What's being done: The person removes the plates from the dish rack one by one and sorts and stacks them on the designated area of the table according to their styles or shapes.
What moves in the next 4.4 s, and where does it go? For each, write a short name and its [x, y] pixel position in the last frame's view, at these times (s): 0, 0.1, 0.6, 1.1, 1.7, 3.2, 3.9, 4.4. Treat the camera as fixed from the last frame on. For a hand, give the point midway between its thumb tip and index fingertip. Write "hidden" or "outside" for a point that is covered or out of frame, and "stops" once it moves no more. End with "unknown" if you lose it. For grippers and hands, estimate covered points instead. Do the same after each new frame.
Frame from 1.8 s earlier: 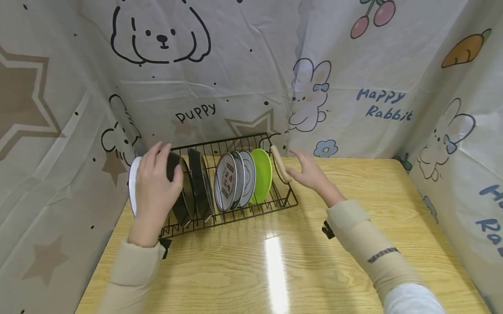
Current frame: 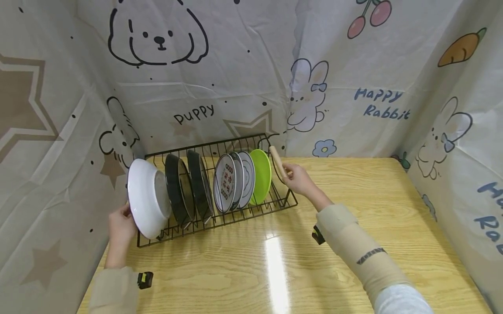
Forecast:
black wire dish rack with wooden handles: [214, 191] [214, 191] [214, 190] [221, 189] [232, 185] [262, 178] [272, 177] [277, 177]
white plate with black dashed rim: [149, 198] [149, 198] [149, 197] [157, 194] [171, 187] [203, 175] [213, 174] [219, 172]
dark plate with red rim: [179, 190] [179, 191] [180, 190] [187, 187] [199, 183] [230, 175] [241, 174] [246, 173]
dark plate with red rim: [200, 186] [200, 186] [200, 185] [207, 184] [220, 181] [248, 175] [259, 173] [264, 172]
left hand: [134, 205] [135, 205] [137, 206] [145, 201] [158, 193] [189, 180] [200, 177] [206, 176]
right hand: [277, 170] [277, 170] [278, 170] [284, 172] [296, 173] [321, 173] [329, 172] [334, 172]

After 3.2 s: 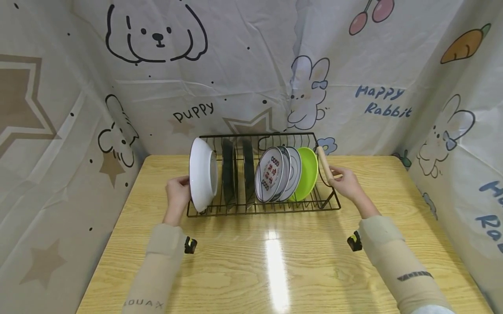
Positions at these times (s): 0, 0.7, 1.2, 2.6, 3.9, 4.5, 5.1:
black wire dish rack with wooden handles: [262, 177] [272, 176] [277, 175] [285, 174] stops
white plate with black dashed rim: [203, 174] [213, 173] [219, 171] [228, 170] stops
dark plate with red rim: [229, 174] [241, 173] [246, 172] [255, 170] stops
dark plate with red rim: [248, 174] [259, 172] [264, 171] [273, 170] stops
left hand: [189, 179] [200, 176] [206, 175] [214, 174] [211, 169] [223, 156] [227, 167]
right hand: [321, 172] [329, 171] [334, 170] [342, 170] stops

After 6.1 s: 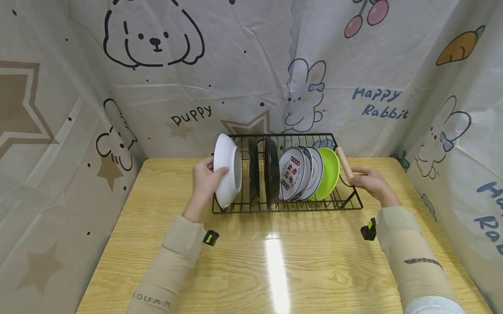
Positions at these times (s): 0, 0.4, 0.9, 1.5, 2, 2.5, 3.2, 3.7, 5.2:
white plate with black dashed rim: [227, 171] [223, 158] [204, 140] [183, 137] [169, 155] [168, 165] [169, 172] [170, 172] [174, 176]
left hand: [221, 164] [214, 152] [194, 137] [180, 146] [178, 165] [178, 181] [182, 186] [183, 187] [189, 189]

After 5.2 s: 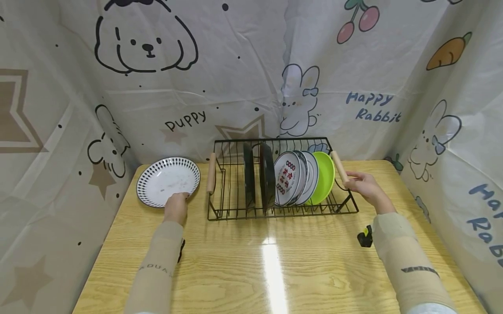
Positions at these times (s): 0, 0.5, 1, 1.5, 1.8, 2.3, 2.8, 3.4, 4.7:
dark plate with red rim: [249, 177] [249, 177] [249, 177] [249, 177] [249, 177] [249, 176] [250, 176] [242, 177] [224, 172]
left hand: [184, 195] [186, 175] [216, 158] [245, 170] [249, 173] [249, 176] [252, 179] [238, 178] [213, 169]

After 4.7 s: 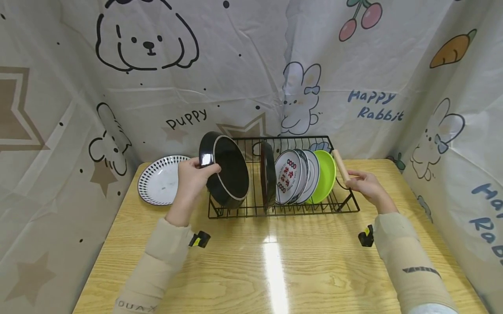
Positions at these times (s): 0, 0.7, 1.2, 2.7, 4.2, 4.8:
dark plate with red rim: [225, 170] [193, 165] [175, 178] [147, 233] [148, 239] [149, 242]
left hand: [214, 168] [185, 172] [171, 194] [143, 253] [147, 260] [147, 265]

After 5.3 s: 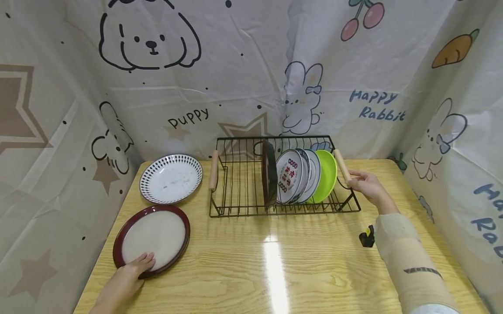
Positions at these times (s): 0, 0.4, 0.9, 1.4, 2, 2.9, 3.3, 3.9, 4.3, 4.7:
left hand: [148, 265] [148, 265] [150, 227] [166, 175] [230, 157] [274, 171] [274, 175] [273, 177] [271, 178] [266, 174]

